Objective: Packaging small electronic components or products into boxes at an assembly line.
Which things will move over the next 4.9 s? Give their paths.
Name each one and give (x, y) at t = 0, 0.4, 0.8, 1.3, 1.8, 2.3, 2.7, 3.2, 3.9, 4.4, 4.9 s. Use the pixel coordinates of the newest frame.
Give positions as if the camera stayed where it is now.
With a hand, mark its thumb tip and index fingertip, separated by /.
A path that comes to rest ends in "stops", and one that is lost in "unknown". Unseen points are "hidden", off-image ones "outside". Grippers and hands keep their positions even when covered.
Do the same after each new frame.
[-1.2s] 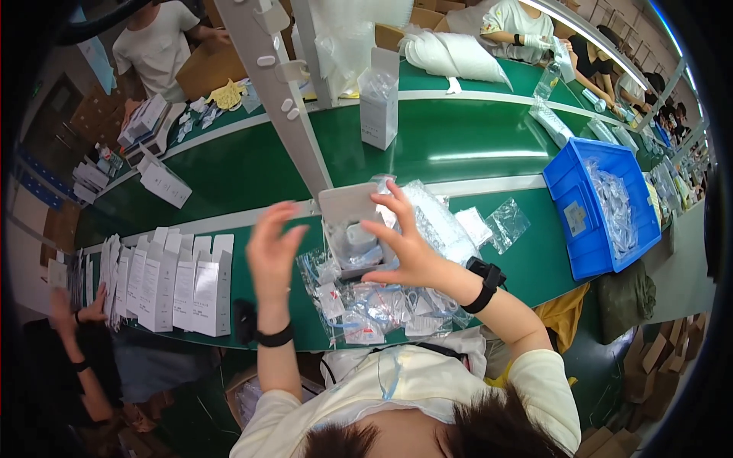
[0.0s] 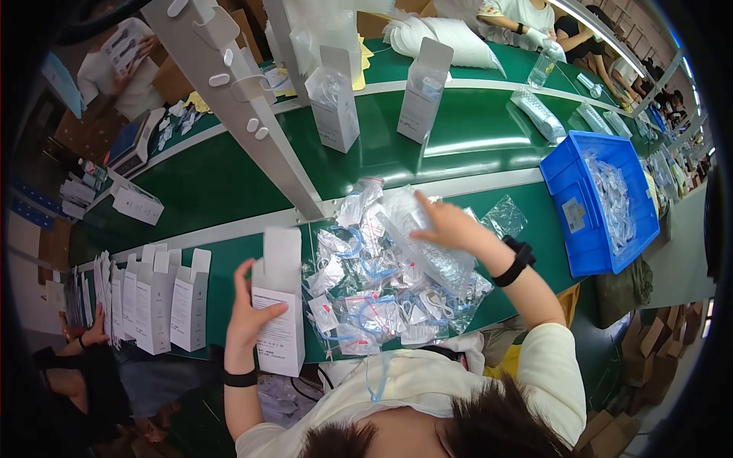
white carton with open flap: (278, 321) (381, 234) (353, 212) (354, 239) (353, 232) (346, 231) (354, 241) (352, 249) (357, 242) (344, 233) (343, 236)
bubble-wrapped device: (427, 243) (497, 194) (352, 205) (353, 237) (356, 222) (351, 221) (364, 236) (359, 247) (354, 239) hidden hidden
small zip bag with white contents: (471, 233) (471, 233) (471, 233) (465, 228) (379, 256) (353, 257) hidden hidden hidden hidden hidden
zip bag with cable and blue strap: hidden hidden hidden hidden hidden hidden hidden (432, 265) (479, 250) (349, 244) (353, 235)
left hand: (289, 307)/(257, 261) (382, 262)/(357, 217) (394, 241)/(343, 219) (360, 261)/(329, 220) (331, 226)/(322, 223) (336, 228)/(330, 228) (341, 238)/(334, 238) (338, 243)/(328, 239) (330, 235)/(320, 237) (336, 230)/(328, 228) (327, 234)/(314, 218)
right hand: (421, 228)/(420, 181) (496, 190)/(520, 137) (389, 211)/(393, 175) (469, 222)/(468, 208) (409, 238)/(412, 236) (383, 262)/(368, 252) (387, 283)/(384, 283) (440, 260)/(444, 247) (465, 232)/(455, 212) (366, 260)/(350, 254) (374, 273)/(361, 246)

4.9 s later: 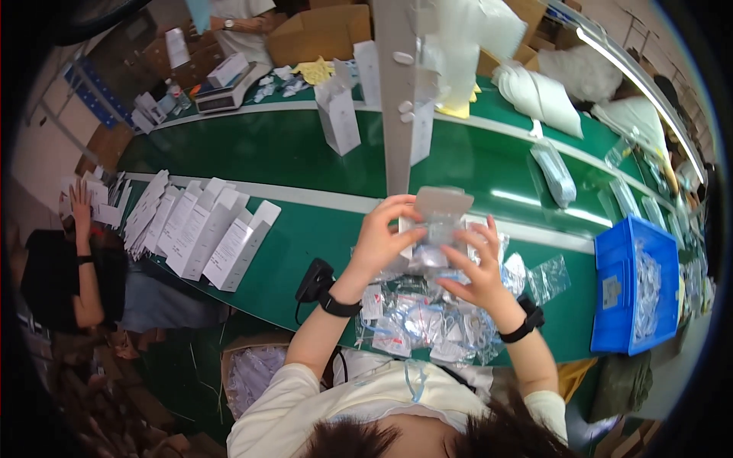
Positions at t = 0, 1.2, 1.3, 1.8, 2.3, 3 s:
white carton with open flap: (436, 232) (468, 148) stops
white carton with open flap: (237, 251) (307, 287) (315, 285) (443, 239) (444, 223) (423, 236)
bubble-wrapped device: (554, 173) (537, 168) (536, 183) (548, 191) (529, 199) (432, 248)
left hand: (414, 229)/(407, 212) (310, 280)/(306, 242) (320, 285)/(313, 241) (422, 281)/(416, 224) (447, 252)/(410, 213) (422, 275)/(388, 225)
right hand: (437, 280)/(440, 249) (529, 164)/(541, 151) (531, 189)/(536, 170) (550, 179)/(555, 156) (484, 199)/(529, 161) (460, 194)/(467, 184)

